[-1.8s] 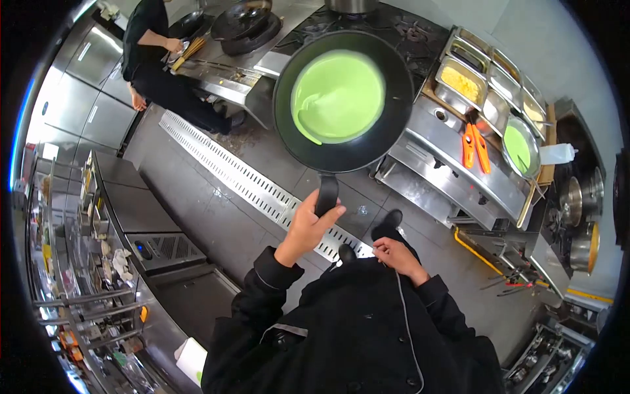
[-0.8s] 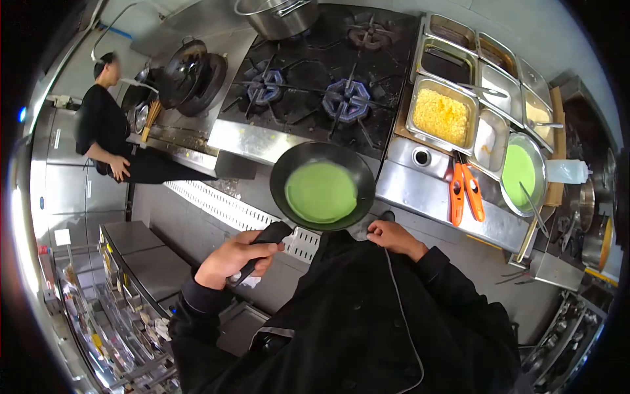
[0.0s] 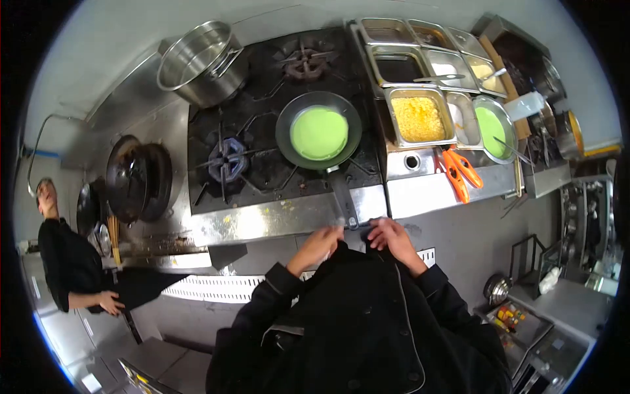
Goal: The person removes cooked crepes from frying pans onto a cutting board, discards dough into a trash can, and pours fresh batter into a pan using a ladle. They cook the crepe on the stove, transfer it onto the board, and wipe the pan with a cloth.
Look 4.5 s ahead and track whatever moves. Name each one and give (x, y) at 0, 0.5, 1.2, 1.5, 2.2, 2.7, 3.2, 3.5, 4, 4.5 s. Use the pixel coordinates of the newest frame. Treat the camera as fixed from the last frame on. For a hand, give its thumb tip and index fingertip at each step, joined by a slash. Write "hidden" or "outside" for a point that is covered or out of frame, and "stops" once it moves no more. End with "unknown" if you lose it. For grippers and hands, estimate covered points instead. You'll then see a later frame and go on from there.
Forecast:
crumpled white tissue: hidden hidden (499, 312) (503, 336) (495, 385) outside outside outside outside outside
left hand: (341, 229)/(340, 238) (359, 260)/(354, 260) (501, 313)/(507, 307) (505, 334)/(506, 333) (497, 386)/(496, 386) outside outside outside outside outside
right hand: (377, 228)/(373, 224) (375, 228)/(372, 216) (500, 315)/(494, 310) (503, 338)/(503, 335) (496, 383)/(493, 382) outside outside outside outside outside

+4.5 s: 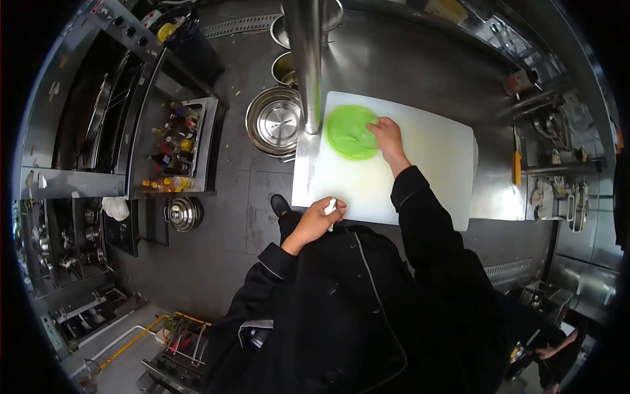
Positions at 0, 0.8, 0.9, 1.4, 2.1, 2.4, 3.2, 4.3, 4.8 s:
crumpled white tissue: (331, 206) (349, 151) (352, 156) (332, 174) (322, 144) (327, 139) (348, 126) hidden (279, 176)
left hand: (342, 211)/(343, 208) (351, 156)/(345, 147) (352, 160)/(348, 150) (334, 180)/(331, 169) (327, 146)/(319, 134) (333, 140)/(324, 127) (341, 126)/(340, 120) (346, 119)/(345, 113) (282, 176)/(278, 179)
right hand: (367, 122)/(371, 121) (366, 117)/(368, 116) (371, 123)/(373, 122) (360, 127)/(361, 119) (345, 113)/(343, 108) (355, 124)/(355, 119) (368, 116)/(372, 113) (374, 116)/(373, 110) (342, 134)/(346, 128)

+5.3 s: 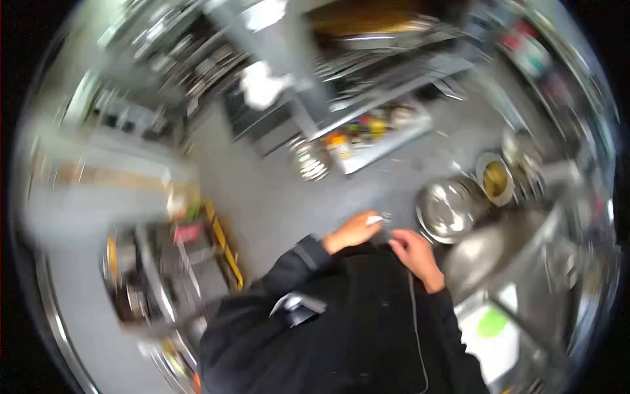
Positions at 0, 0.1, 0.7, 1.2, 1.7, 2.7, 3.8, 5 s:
crumpled white tissue: (374, 220) (370, 215) (491, 148) (514, 140) (529, 135) (545, 120) hidden hidden
left hand: (381, 224)/(375, 224) (377, 220)/(372, 216) (493, 149)/(491, 148) (521, 169)/(517, 166) (529, 131)/(528, 133) (549, 123)/(547, 125) unknown
right hand: (395, 243)/(396, 235) (399, 235)/(401, 227) (535, 177)/(541, 180) (550, 211)/(564, 223) (553, 200)/(561, 213) (549, 131)/(547, 140) unknown

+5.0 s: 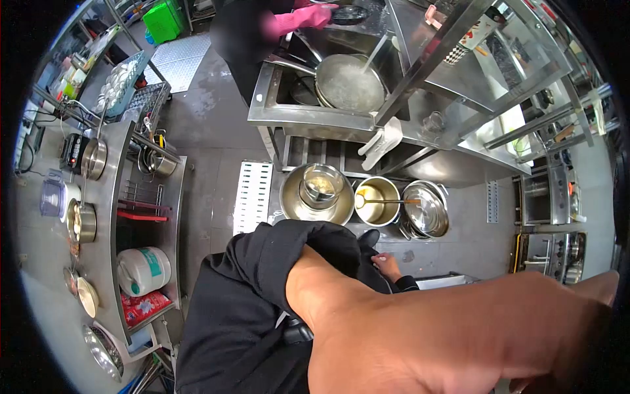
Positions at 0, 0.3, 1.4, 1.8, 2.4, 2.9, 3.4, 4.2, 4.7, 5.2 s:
left hand: (481, 351)/(503, 319) (467, 344)/(496, 302) (276, 295)/(289, 275) (300, 287)/(315, 262) (300, 288)/(313, 268) (290, 299)/(305, 266) unknown

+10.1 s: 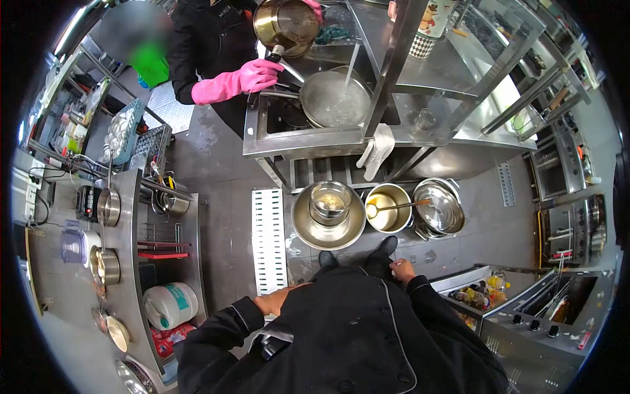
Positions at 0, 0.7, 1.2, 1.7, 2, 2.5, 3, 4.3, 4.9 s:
black frying pan with red spot: (285, 26) (285, 26) (285, 26) (328, 114) (366, 156) (406, 365) outside outside outside
left hand: (301, 319)/(314, 286) (298, 318)/(314, 287) (270, 93)/(261, 85) (314, 105)/(313, 105) (357, 126)/(354, 127) (414, 354)/(421, 357) outside outside outside
right hand: (389, 264)/(391, 266) (389, 265)/(391, 267) (390, 269)/(392, 270) (388, 299)/(389, 301) (380, 307)/(382, 309) (389, 379)/(402, 378) outside unknown

